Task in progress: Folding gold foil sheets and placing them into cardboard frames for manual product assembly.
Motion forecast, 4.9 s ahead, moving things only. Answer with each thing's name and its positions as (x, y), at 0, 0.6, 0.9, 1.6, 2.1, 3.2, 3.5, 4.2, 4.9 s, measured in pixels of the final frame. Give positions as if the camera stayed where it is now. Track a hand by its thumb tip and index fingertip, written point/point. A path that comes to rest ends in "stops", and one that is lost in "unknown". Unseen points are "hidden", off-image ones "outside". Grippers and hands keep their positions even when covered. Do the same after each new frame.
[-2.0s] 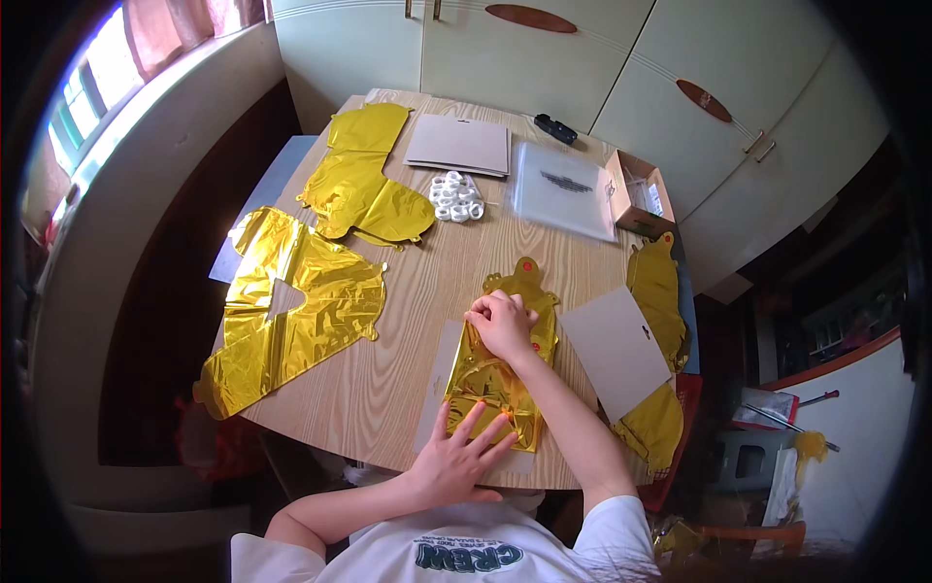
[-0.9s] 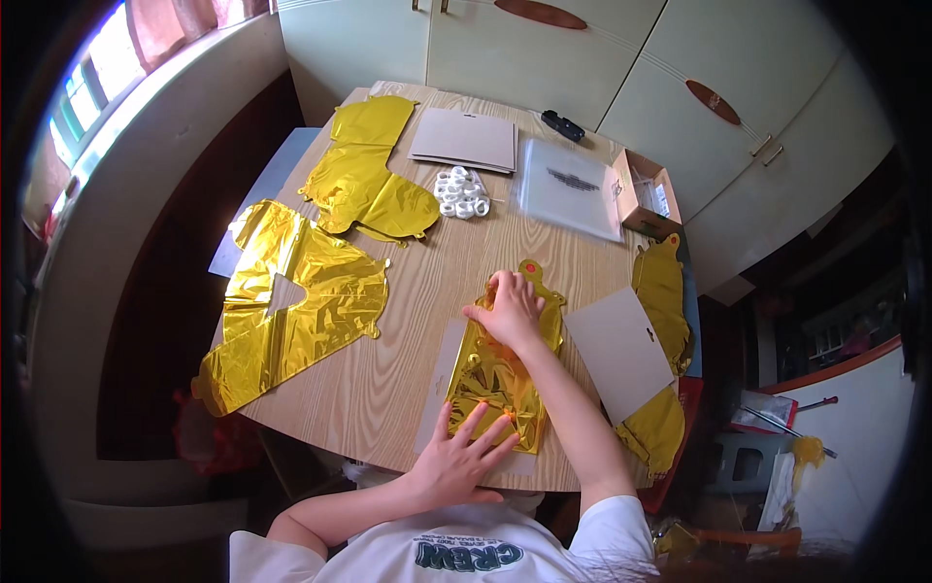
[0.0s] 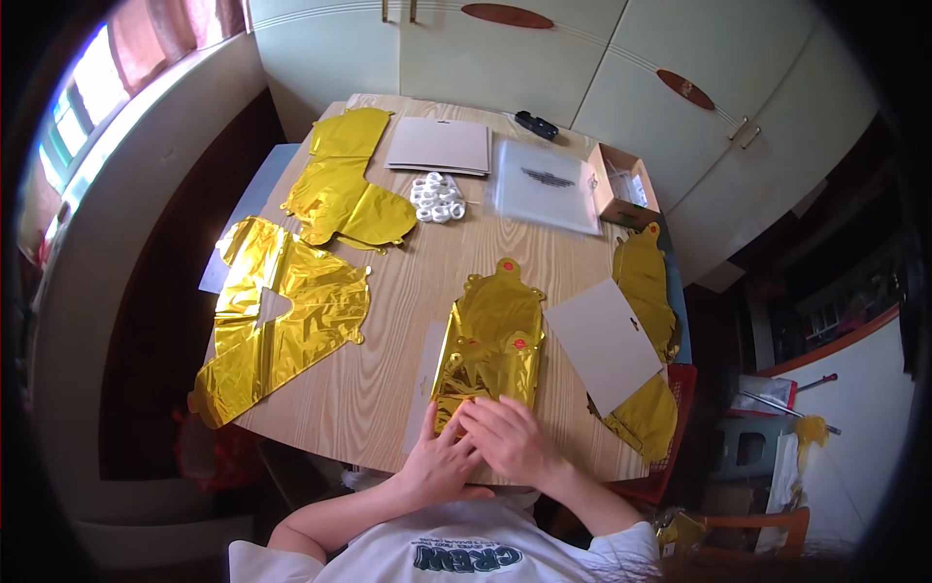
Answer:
folded gold foil balloon: (491, 353) (496, 355) (494, 355) (473, 365) (475, 364) (476, 366) (480, 366) (474, 364) (471, 356)
cardboard card printed FALL: (604, 344) (604, 344) (604, 344) (604, 344) (604, 344) (604, 343) (609, 337) (470, 462) (477, 449)
left hand: (488, 493)/(490, 436) (470, 473)/(466, 407) (453, 469)/(452, 396) (483, 466)/(496, 425) (493, 485)/(501, 426) (488, 473)/(504, 426) (465, 455)/(476, 408) (417, 439)/(413, 394) (469, 477)/(479, 432)
right hand: (474, 440)/(466, 414) (488, 467)/(495, 432) (489, 466)/(493, 435) (506, 456)/(503, 444) (512, 412)/(512, 395) (607, 358)/(645, 309) (638, 336)/(658, 307) (480, 512)/(470, 492) (505, 361)/(524, 364)

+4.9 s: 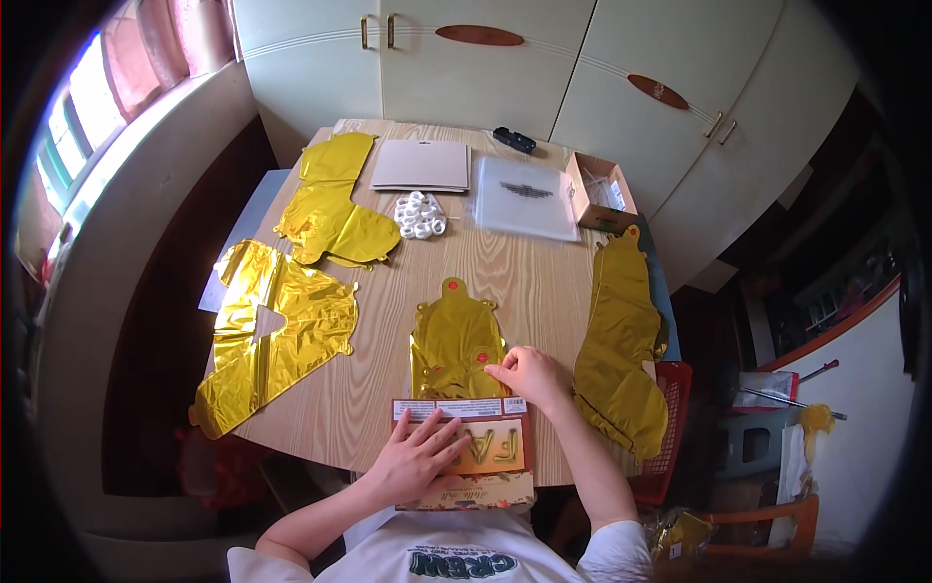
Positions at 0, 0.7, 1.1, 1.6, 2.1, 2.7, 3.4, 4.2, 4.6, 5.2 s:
folded gold foil balloon: (457, 364) (462, 351) (465, 348) (464, 343) (463, 342) (469, 337) (467, 341) (462, 398) (468, 348) (467, 341)
cardboard card printed FALL: (465, 452) (468, 435) (467, 429) stops
left hand: (460, 481)/(467, 437) (465, 460)/(473, 416) (463, 449)/(473, 410) (478, 457)/(487, 409) unknown
right hand: (490, 368)/(510, 370) (497, 367)/(509, 367) (503, 366)/(514, 365) (495, 361)/(506, 343) (496, 362)/(505, 337) (488, 329)/(504, 296) (486, 331)/(485, 322) (504, 415)/(486, 408) (515, 346)/(522, 322) (509, 343)/(500, 335)

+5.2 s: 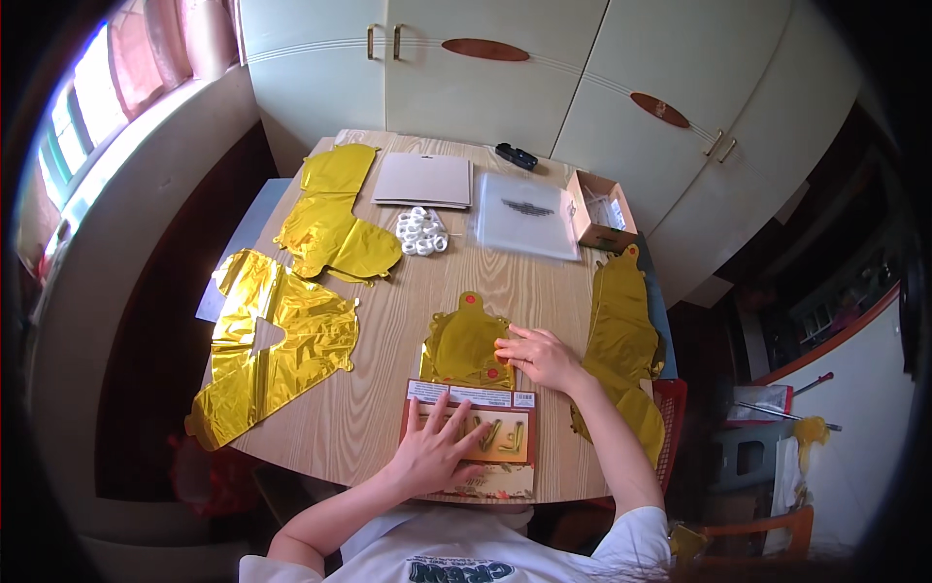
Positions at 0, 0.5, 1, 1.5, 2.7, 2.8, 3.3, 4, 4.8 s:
folded gold foil balloon: (467, 359) (469, 389) (466, 391) (465, 391) (468, 385) (469, 385) (469, 383) (468, 383) (469, 392)
cardboard card printed FALL: (469, 440) (361, 432) (340, 426) stops
left hand: (482, 471)/(487, 424) (379, 462)/(363, 417) (404, 423)/(400, 381) (421, 415)/(421, 368) (421, 408)/(428, 378) (420, 407)/(428, 377) (420, 379)/(428, 346) (433, 367)/(436, 309) (451, 414)/(471, 385)
right hand: (508, 362)/(499, 353) (504, 362)/(500, 354) (428, 358)/(441, 358) (429, 363)/(440, 364) (429, 446)/(427, 426) (430, 448)/(424, 425) (430, 447)/(422, 424) (432, 447)/(420, 426) (452, 459)/(443, 440)

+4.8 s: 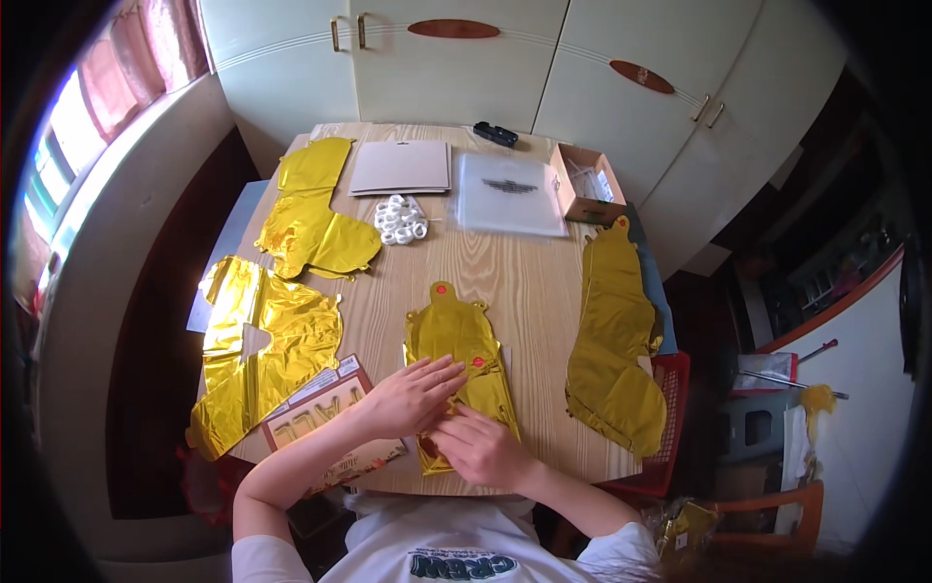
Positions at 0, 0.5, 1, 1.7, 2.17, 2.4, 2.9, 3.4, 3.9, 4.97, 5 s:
left hand: (443, 405)/(461, 374) (497, 357)/(483, 347) (496, 364)/(488, 356) (492, 362)/(487, 358) (490, 366)/(483, 360) (492, 361)/(486, 348) (508, 419)/(506, 399) (506, 397)/(501, 375) (501, 375)/(493, 354) (494, 344)/(492, 275) (494, 343)/(493, 277)
right hand: (446, 451)/(435, 433) (459, 481)/(456, 461) (460, 480)/(455, 459) (471, 462)/(474, 437) (487, 439)/(502, 406) (487, 438)/(503, 405) (488, 438)/(506, 412) (488, 439)/(506, 404) stops

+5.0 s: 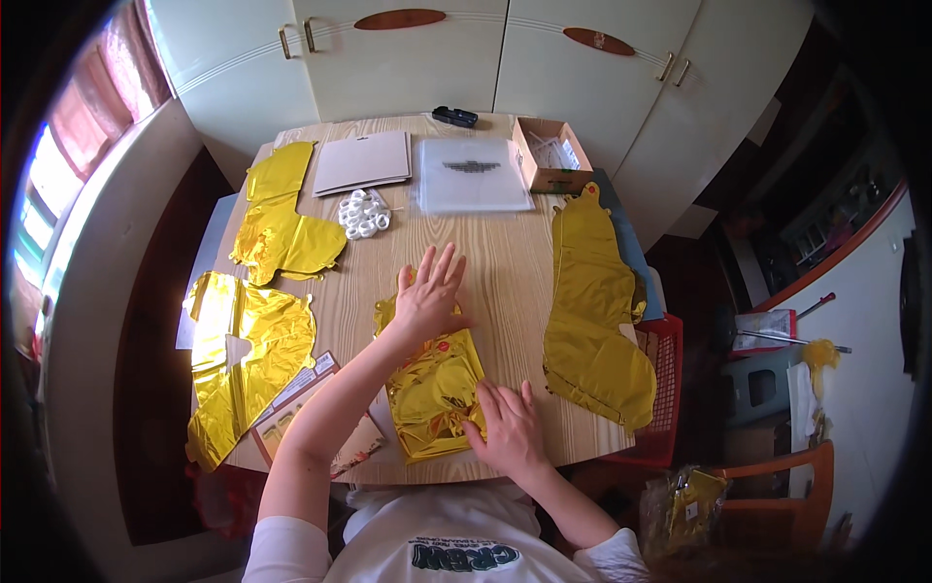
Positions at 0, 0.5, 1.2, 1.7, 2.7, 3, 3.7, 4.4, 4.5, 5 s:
cardboard card printed FALL: (319, 420) (319, 420) (319, 420) (319, 420) (319, 420) (319, 420) (319, 420) (305, 424) (344, 419) (432, 433)
left hand: (468, 326)/(460, 260) (424, 483)/(426, 448) (455, 509)/(452, 448) (453, 511)/(451, 448) (433, 494)/(420, 426) (443, 503)/(421, 432) (439, 502)/(409, 436) (304, 476)/(302, 456) (330, 480)/(331, 460) (447, 498)/(441, 455)
right hand: (469, 422)/(482, 385) (479, 419)/(487, 382) (496, 418)/(485, 388) (473, 483)/(469, 444) (469, 459)/(455, 436) (467, 462)/(453, 438) (478, 462)/(463, 437) (475, 465)/(468, 430) (484, 455)/(483, 414) (481, 434)/(477, 403)

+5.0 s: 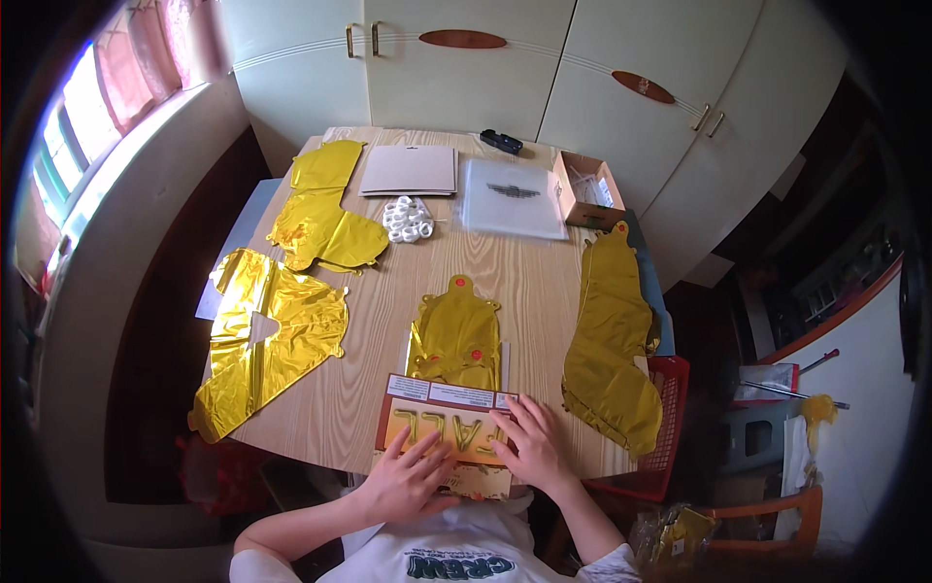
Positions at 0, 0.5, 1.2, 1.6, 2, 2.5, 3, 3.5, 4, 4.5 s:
folded gold foil balloon: (456, 356) (453, 346) (449, 333) (447, 334) (452, 333) (451, 333) (446, 332) (450, 331) (438, 342) (440, 387)
cardboard card printed FALL: (446, 436) (449, 434) (454, 418) stops
left hand: (453, 500)/(454, 458) (468, 473)/(469, 420) (476, 450)/(473, 401) (477, 447)/(473, 399) unknown
right hand: (494, 442)/(495, 412) (488, 384)/(483, 368) (489, 359)/(489, 365) (487, 355)/(488, 358) (474, 319)/(491, 291) (460, 316)/(481, 276) (471, 317)/(471, 310) (475, 319)/(488, 296) (466, 345)/(466, 333) (476, 408)/(466, 400)

